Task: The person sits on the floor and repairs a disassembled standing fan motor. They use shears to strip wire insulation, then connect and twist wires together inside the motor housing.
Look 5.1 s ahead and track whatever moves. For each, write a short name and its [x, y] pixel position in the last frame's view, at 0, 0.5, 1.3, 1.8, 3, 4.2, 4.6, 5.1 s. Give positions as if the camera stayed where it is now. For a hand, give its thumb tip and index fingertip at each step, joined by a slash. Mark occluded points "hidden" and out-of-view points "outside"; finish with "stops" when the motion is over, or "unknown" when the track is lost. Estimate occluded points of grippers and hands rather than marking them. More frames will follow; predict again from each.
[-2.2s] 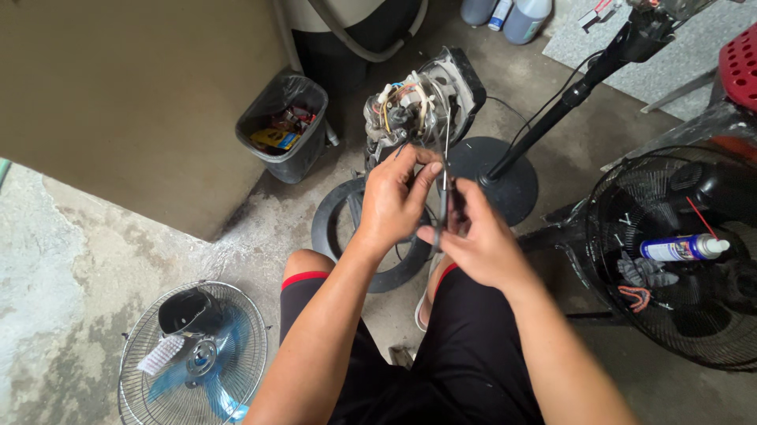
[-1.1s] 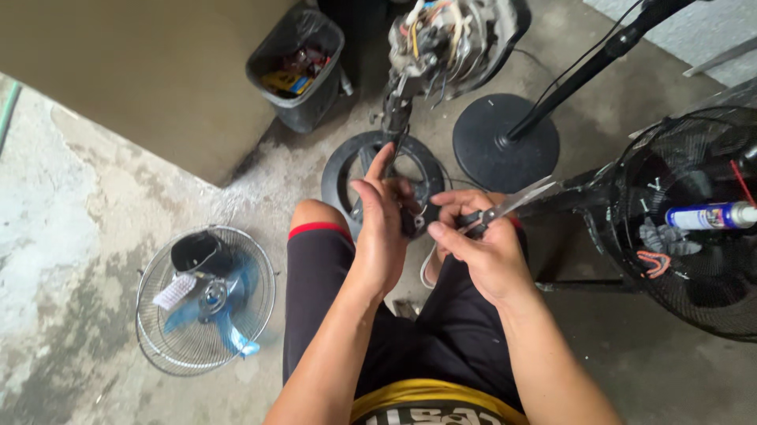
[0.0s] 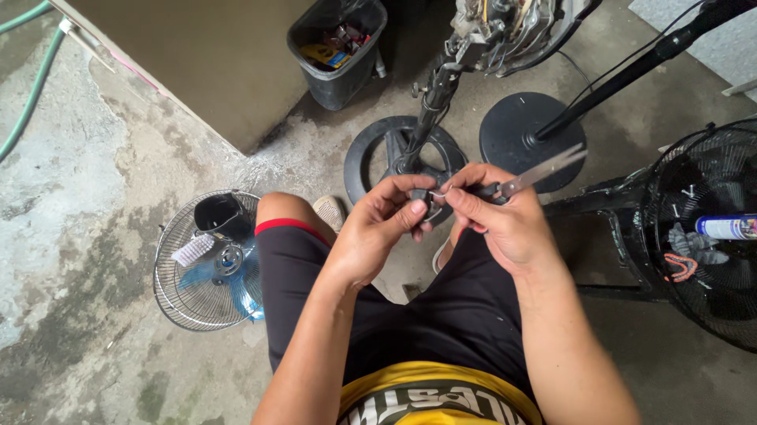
black-handled scissors: [506, 189] [487, 192] [459, 212] [458, 205] [467, 214] [476, 196] [476, 207] [476, 202]
small black capacitor with wire leads: [420, 198] [418, 194] [421, 198] [423, 195] [428, 192] hidden [437, 187] hidden
left hand: [423, 204]/[433, 186] [431, 190]/[437, 188] [444, 189]/[447, 193] [445, 187]/[447, 191] [450, 190]/[453, 192] [462, 183]/[469, 187] [457, 188]/[458, 195] [462, 191]/[467, 196]
right hand: [457, 191]/[454, 189] [461, 195]/[455, 184] [439, 277]/[466, 217] [439, 268]/[470, 206] [477, 274]/[466, 220] [465, 247]/[494, 182] [483, 272]/[478, 220] [466, 263]/[491, 188]

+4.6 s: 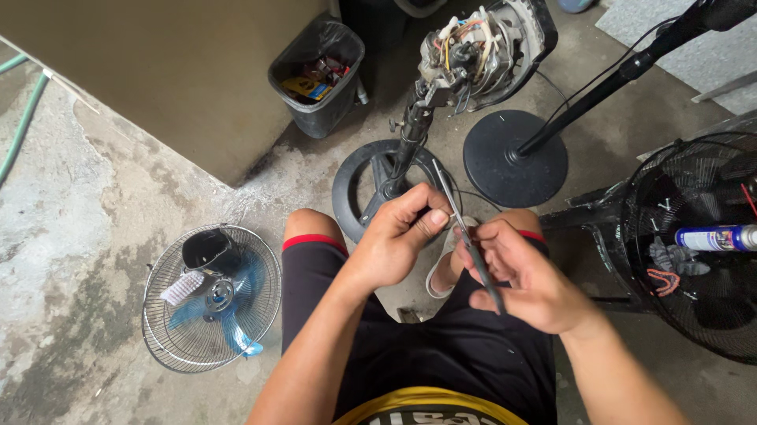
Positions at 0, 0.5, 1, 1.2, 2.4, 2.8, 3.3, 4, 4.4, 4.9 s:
black-handled scissors: [464, 231] [463, 227] [467, 237] [479, 242] [488, 231] [468, 235] [470, 236] [505, 233] [523, 216] [531, 222]
small black capacitor with wire leads: [423, 215] hidden hidden hidden [432, 224] [432, 230] [432, 229] [432, 227] [430, 225] [440, 227]
left hand: [444, 214]/[445, 221] [448, 218]/[454, 222] [450, 220]/[453, 233] [450, 226]/[455, 237] [450, 221]/[457, 224] [458, 223]/[458, 228] [463, 230]/[468, 231] [452, 227]/[454, 227] [451, 226]/[445, 218] [460, 230]/[449, 221]
right hand: [475, 296]/[466, 244] [458, 288]/[476, 214] [471, 306]/[475, 240] [505, 312]/[476, 251] [491, 301]/[478, 237] [448, 299]/[476, 233] [454, 304]/[481, 238] [475, 280]/[492, 231] [492, 260]/[498, 217] [474, 223]/[468, 220]

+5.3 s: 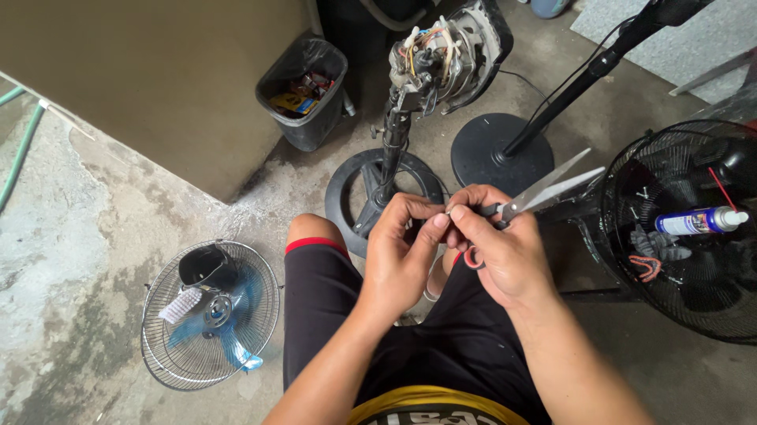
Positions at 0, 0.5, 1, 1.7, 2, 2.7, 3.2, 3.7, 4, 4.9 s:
black-handled scissors: [509, 211] [504, 209] [501, 207] [503, 203] [507, 201] [501, 206] [505, 210] [475, 219] [456, 231] [437, 219]
small black capacitor with wire leads: [423, 221] [428, 216] [420, 212] hidden hidden [434, 213] [427, 200] [403, 196] [393, 194] [398, 202]
left hand: [446, 219]/[440, 216] [443, 212]/[444, 205] [443, 205]/[433, 195] [444, 198]/[448, 187] [445, 199]/[441, 184] [445, 221]/[440, 198] [436, 202]/[424, 193] [419, 198]/[401, 180] [414, 197]/[385, 177] [422, 207]/[389, 181]
right hand: [459, 212]/[455, 209] [456, 202]/[451, 201] [447, 205]/[448, 197] [456, 205]/[459, 198] [457, 204]/[459, 198] [460, 211]/[454, 201] [463, 205]/[467, 196] [460, 252]/[443, 207] [447, 291]/[434, 229] [425, 279]/[449, 227]

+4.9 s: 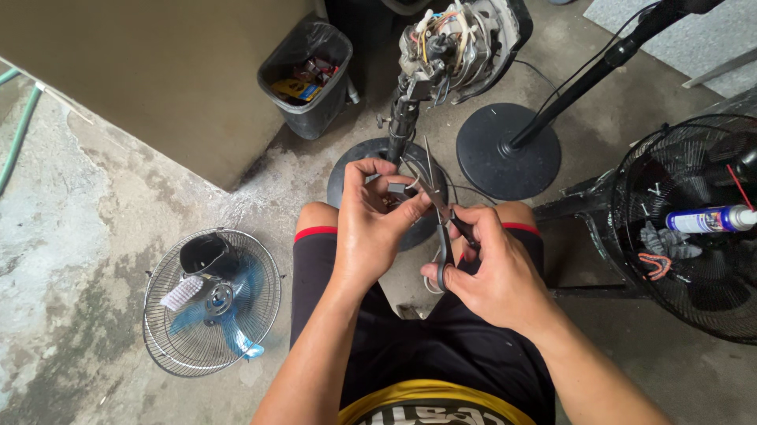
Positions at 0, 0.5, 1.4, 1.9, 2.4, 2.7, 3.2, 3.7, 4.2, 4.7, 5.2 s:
black-handled scissors: [442, 210] [442, 222] [456, 225] [455, 216] [464, 226] [477, 215] [663, 211] [627, 227] [636, 229] [655, 234] [655, 234]
small black capacitor with wire leads: [402, 192] [402, 187] [414, 196] [412, 197] [412, 196] [412, 196] [439, 208] [471, 209] [458, 212] [428, 213] [420, 208]
left hand: [428, 198]/[393, 171] [422, 191]/[398, 170] [427, 200]/[416, 178] [429, 203]/[417, 180] [431, 201]/[419, 181] [432, 202]/[409, 179] [449, 219]/[439, 199] [476, 226]/[465, 200] [471, 230]/[460, 201] [437, 228]/[432, 200] [431, 223]/[423, 197]
right hand: [429, 271]/[454, 219] [430, 274]/[446, 222] [460, 299]/[447, 232] [449, 270]/[472, 209] [477, 276]/[453, 235] [464, 257]/[486, 212] [635, 234]/[649, 240] [638, 242]/[634, 240] [625, 227]/[623, 222] [456, 228]/[449, 211] [446, 221]/[443, 209]

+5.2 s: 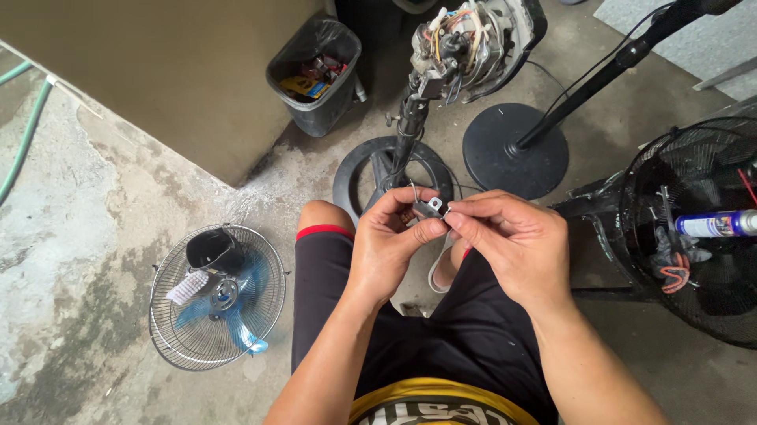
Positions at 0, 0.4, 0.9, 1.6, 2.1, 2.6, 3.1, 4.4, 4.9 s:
small black capacitor with wire leads: [431, 209] [432, 213] [434, 215] [437, 213] [435, 200] [449, 198] stops
left hand: [441, 224]/[433, 198] [444, 229]/[436, 199] [449, 232]/[441, 201] [451, 226]/[441, 202] [446, 216]/[436, 191] [440, 211]/[442, 184] [449, 211]/[444, 193] [447, 201]/[444, 192] [429, 203]/[439, 191]
right hand: [456, 222]/[454, 210] [471, 219]/[460, 211] [471, 221]/[460, 217] [475, 216]/[465, 213] [456, 217]/[452, 206] [458, 213]/[460, 199] [457, 210]/[461, 197] [458, 212]/[463, 196] [467, 212]/[471, 200]

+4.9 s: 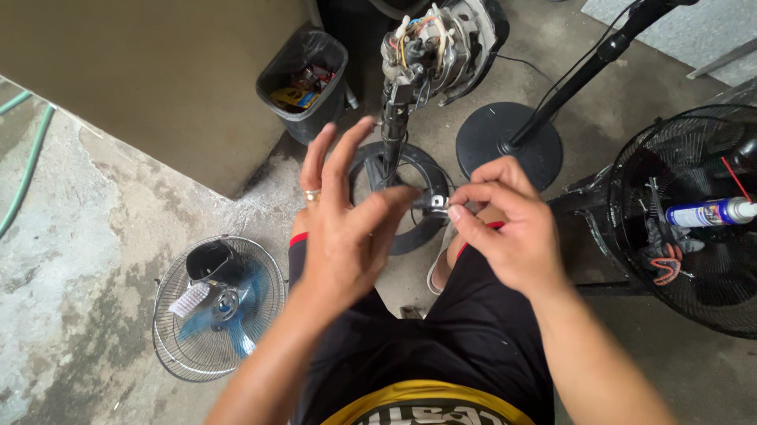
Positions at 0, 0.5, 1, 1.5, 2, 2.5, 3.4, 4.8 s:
small black capacitor with wire leads: [435, 207] [428, 248] [431, 225] [430, 238] [426, 227] [428, 227] [436, 223] [467, 156]
left hand: [411, 208]/[419, 196] [426, 241]/[432, 225] [425, 223]/[426, 210] [429, 231]/[428, 215] [422, 223]/[422, 197] [417, 213]/[420, 201] [428, 223]/[435, 210] [412, 119]/[427, 108]
right hand: [452, 215]/[455, 203] [451, 240]/[444, 238] [443, 225]/[444, 214] [445, 231]/[444, 220] [447, 222]/[447, 212] [444, 221]/[447, 209] [462, 204]/[448, 195] [480, 144]/[478, 136]

